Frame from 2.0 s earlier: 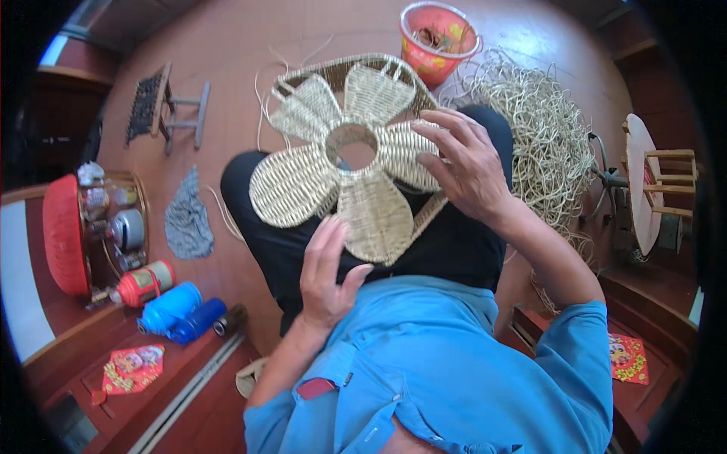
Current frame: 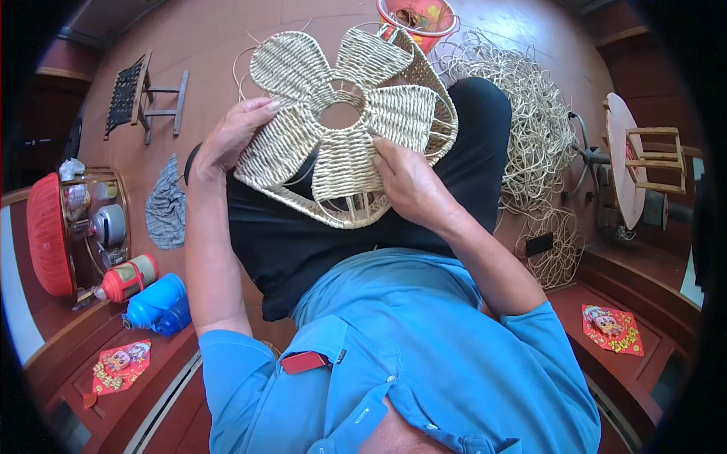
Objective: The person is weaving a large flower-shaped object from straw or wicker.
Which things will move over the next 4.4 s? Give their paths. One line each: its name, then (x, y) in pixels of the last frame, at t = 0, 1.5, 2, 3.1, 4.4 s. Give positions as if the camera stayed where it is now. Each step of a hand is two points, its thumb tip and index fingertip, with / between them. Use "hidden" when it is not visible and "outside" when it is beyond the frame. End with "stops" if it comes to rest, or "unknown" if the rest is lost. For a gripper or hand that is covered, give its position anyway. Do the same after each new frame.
woven flower-shaped straw basket: (343, 125) (390, 105) (391, 102) (360, 107) (339, 110)
length of straw cord: hidden (230, 220) (237, 219) (195, 207) (303, 167)
left hand: (276, 101)/(287, 108) (276, 248)/(267, 244) (267, 248)/(261, 245) (187, 228)/(189, 228) (166, 187)/(175, 186)
right hand: (376, 153)/(372, 150) (470, 74)/(462, 70) (462, 84)/(456, 80) (440, 87)/(432, 81) (432, 139)/(413, 125)

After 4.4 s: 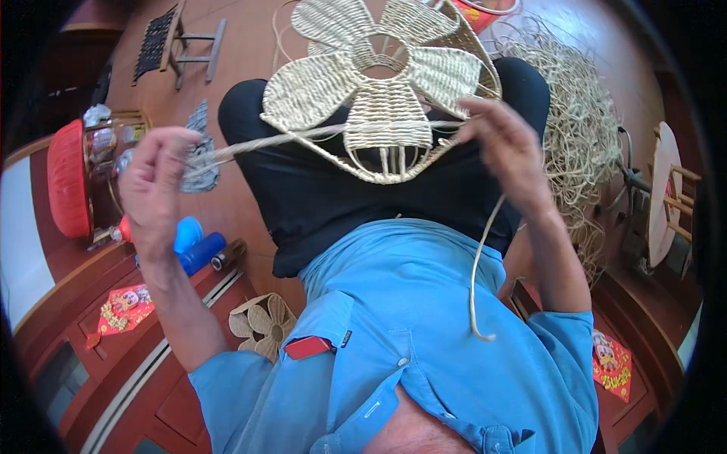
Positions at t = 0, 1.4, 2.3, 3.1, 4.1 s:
length of straw cord: (335, 129) (450, 110) (343, 170) (324, 147) (329, 211)
left hand: (181, 140)/(192, 139) (94, 108)/(93, 106) (250, 176)/(242, 164) (309, 150)/(303, 146) (365, 173)/(375, 172)
right hand: (479, 123)/(462, 104) (580, 111)/(571, 92) (455, 178)/(441, 185) (403, 171)/(386, 137) (405, 171)/(378, 112)

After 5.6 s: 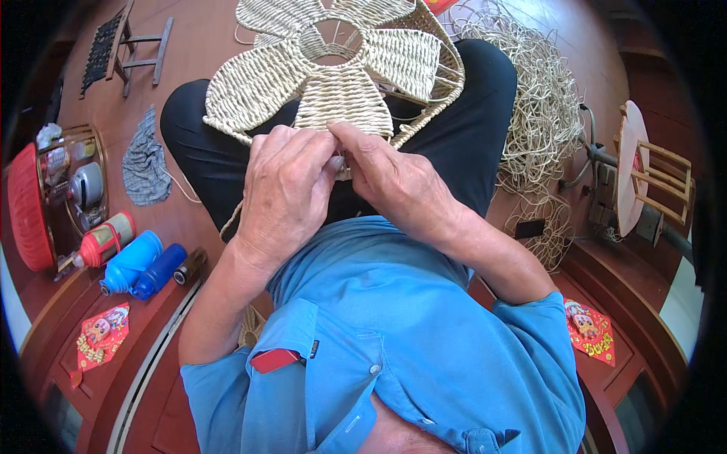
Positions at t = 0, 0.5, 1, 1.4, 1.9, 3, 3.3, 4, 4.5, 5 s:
woven flower-shaped straw basket: (334, 64) (334, 64) (337, 66) (335, 64) (339, 63) (346, 63) (345, 63) (359, 64) stops
length of straw cord: (235, 213) (231, 217) (303, 166) (300, 148) (245, 168) (241, 170) (240, 169) (253, 165) (256, 166) (258, 163)
left hand: (329, 164)/(334, 151) (322, 158)/(331, 144) (284, 172)/(284, 157) (280, 143)/(275, 136) (343, 165)/(351, 152) (343, 141)/(343, 134) (341, 149)/(342, 140) (338, 150)/(347, 144) (344, 150)/(350, 143) (350, 156)/(353, 150)
right hand: (358, 170)/(338, 121) (357, 167)/(338, 118) (357, 168)/(335, 124) (358, 166)/(332, 126) (409, 152)/(401, 110) (402, 181)/(400, 150) (393, 180)/(391, 159) (373, 218)/(372, 164) (371, 225)/(366, 159) (366, 243)/(360, 166)

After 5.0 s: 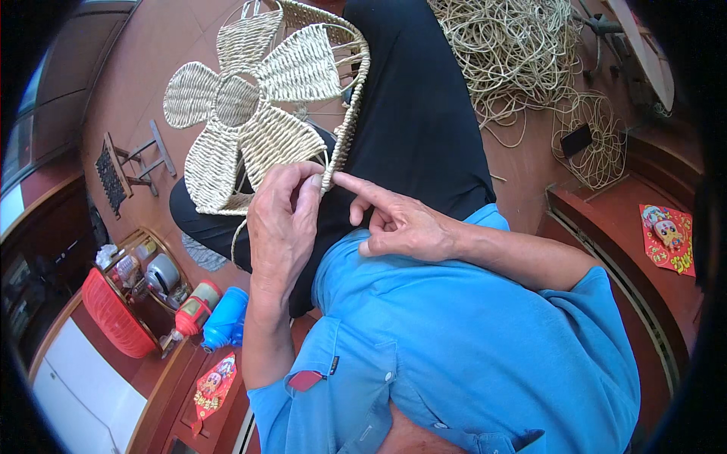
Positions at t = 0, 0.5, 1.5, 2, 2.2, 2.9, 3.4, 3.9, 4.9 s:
left hand: (313, 180)/(315, 172) (329, 193)/(319, 170) (324, 194)/(318, 172) (331, 199)/(321, 172) (315, 192)/(313, 165) (318, 177)/(319, 168) (307, 198)/(308, 188) (308, 182)/(306, 173) (323, 184)/(279, 134)
right hand: (367, 249)/(337, 177) (371, 231)/(338, 179) (340, 180)/(336, 178) (341, 180)/(349, 180) (353, 179)/(356, 179) (370, 171)/(369, 177) (346, 169)/(336, 160) (337, 168)/(325, 161) (331, 164)/(328, 159)

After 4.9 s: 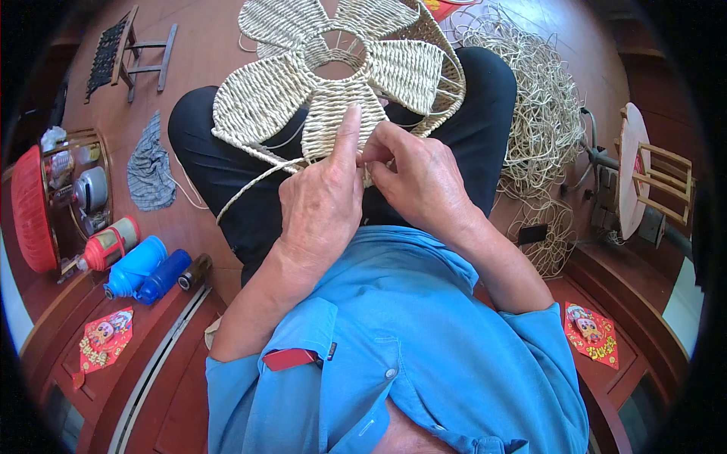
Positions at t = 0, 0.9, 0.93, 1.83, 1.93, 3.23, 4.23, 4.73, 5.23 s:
length of straw cord: (257, 179) (262, 172) (263, 171) (259, 183) (258, 184) (256, 180) (284, 180) (310, 190) (293, 215)
left hand: (353, 174)/(347, 107) (339, 172)/(357, 143) (338, 173)/(355, 145) (334, 202)/(331, 178) (332, 199)/(328, 174) (325, 189)/(322, 158) (282, 190)/(275, 189) (298, 194)/(304, 204) (281, 146)/(297, 175)
right hand: (379, 161)/(378, 155) (386, 180)/(385, 159) (386, 180)/(385, 160) (371, 195)/(372, 181) (372, 196)/(374, 184) (361, 199)/(354, 187) (359, 198)/(345, 183) (359, 197)/(349, 184) (354, 199)/(347, 187)

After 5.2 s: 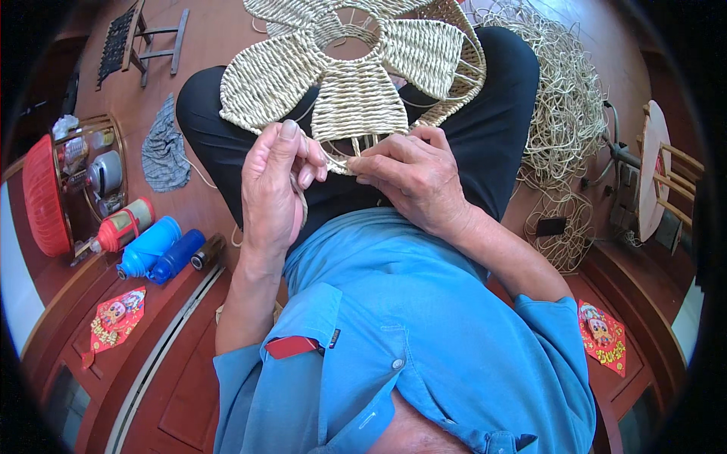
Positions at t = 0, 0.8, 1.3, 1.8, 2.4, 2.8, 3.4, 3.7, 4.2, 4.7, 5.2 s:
length of straw cord: (300, 195) (303, 230) (314, 103) (298, 167) (284, 160) (267, 151) (274, 146) (259, 156) (258, 157) (252, 182) (260, 192)
left hand: (287, 125)/(304, 154) (271, 156)/(288, 188) (263, 86)/(271, 85) (345, 167)/(347, 153) (344, 162)/(337, 155) (344, 165)/(343, 153) (309, 166)/(303, 140) (317, 161)/(275, 106) (324, 155)/(285, 100) (315, 149)/(300, 89) (321, 175)/(316, 157)
right hand: (365, 180)/(358, 168) (359, 186)/(361, 160) (363, 158)/(371, 158) (379, 148)/(382, 145) (362, 144)/(369, 137) (364, 169)/(364, 160) (354, 179)/(353, 164) (359, 180)/(354, 166) (351, 179)/(344, 162) (351, 174)/(341, 154) (355, 175)/(348, 162)

